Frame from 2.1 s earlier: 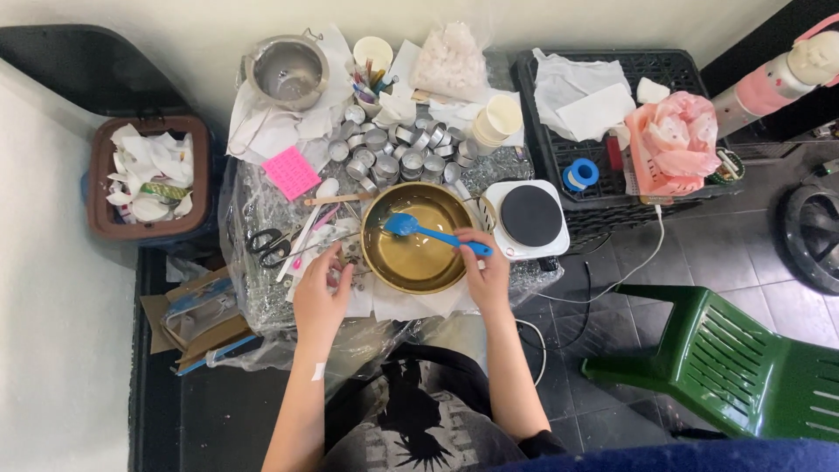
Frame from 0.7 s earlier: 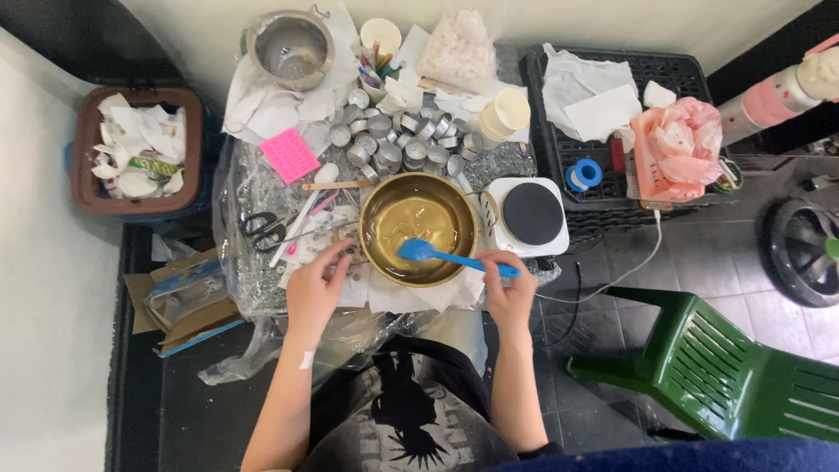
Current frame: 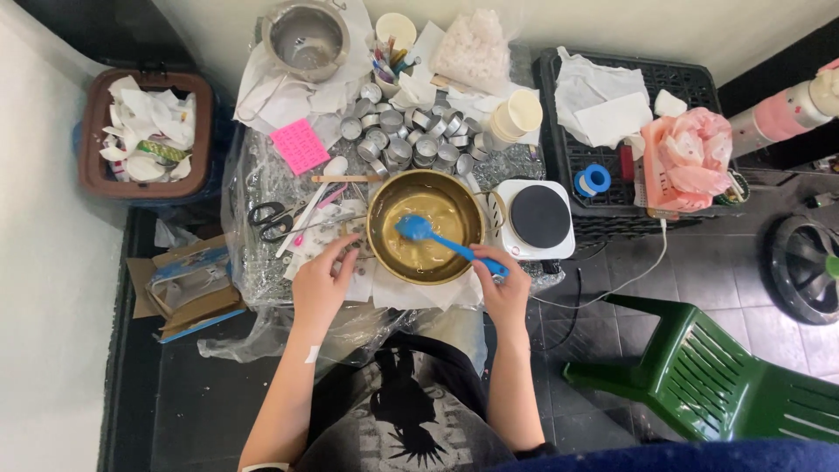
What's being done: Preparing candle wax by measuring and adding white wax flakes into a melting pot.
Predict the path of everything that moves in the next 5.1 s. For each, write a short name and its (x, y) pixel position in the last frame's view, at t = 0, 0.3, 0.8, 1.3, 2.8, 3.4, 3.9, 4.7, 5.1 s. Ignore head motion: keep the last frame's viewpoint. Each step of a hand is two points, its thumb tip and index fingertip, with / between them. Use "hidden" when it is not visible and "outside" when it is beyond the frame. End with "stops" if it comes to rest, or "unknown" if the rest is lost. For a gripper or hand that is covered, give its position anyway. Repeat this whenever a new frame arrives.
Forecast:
blue silicone spatula: (450, 245) (479, 261) (483, 248) (446, 239) (475, 252) (479, 256) (472, 244) (456, 261) (477, 252)
left hand: (356, 254)/(356, 236) (353, 252)/(353, 235) (353, 250)/(353, 233) (355, 250)/(355, 231) (349, 252)/(336, 222) stops
right hand: (476, 260)/(479, 251) (517, 262)/(511, 263) (518, 251)/(513, 251) (466, 254)/(478, 246) (496, 262)/(506, 260) (503, 263)/(512, 263) (489, 254)/(499, 253) (476, 269)/(485, 266) (497, 263)/(505, 262)

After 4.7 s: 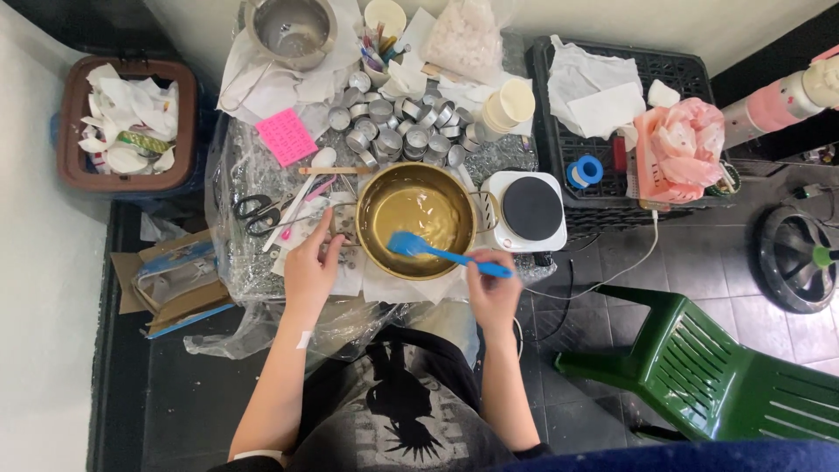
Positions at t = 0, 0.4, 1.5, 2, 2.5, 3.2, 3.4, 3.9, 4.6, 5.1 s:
blue silicone spatula: (450, 257) (471, 248) (473, 241) (473, 241) (473, 241) (459, 225) (449, 218) (457, 254) (482, 244) (489, 244)
left hand: (344, 240)/(330, 209) (343, 240)/(329, 209) (390, 241)/(378, 190) (451, 256)/(465, 228) (460, 300)/(473, 255) (347, 213)/(335, 196) (345, 218)/(339, 203) stops
right hand: (470, 263)/(479, 260) (491, 256)/(500, 256) (577, 266)/(529, 210) (485, 247)/(454, 221) (447, 238)/(409, 220) (479, 251)/(491, 242) (468, 236)/(475, 226) (485, 249)/(482, 251) (511, 244)/(506, 246) (519, 240)/(513, 241)

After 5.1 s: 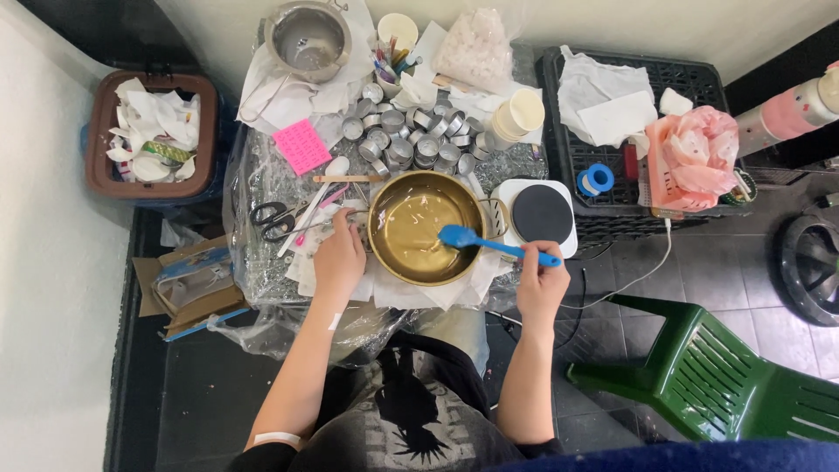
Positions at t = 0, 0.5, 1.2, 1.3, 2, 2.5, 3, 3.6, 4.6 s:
blue silicone spatula: (498, 246) (484, 258) (485, 231) (464, 231) (473, 253) (459, 255) (495, 243) (504, 244) (468, 234)
right hand: (528, 246)/(523, 247) (519, 249)/(512, 253) (516, 236)/(511, 238) (496, 237)/(491, 239) (506, 248)/(502, 250) (495, 256)/(491, 255) (525, 267)/(525, 258) (529, 280)/(531, 270) (508, 253)/(504, 243)

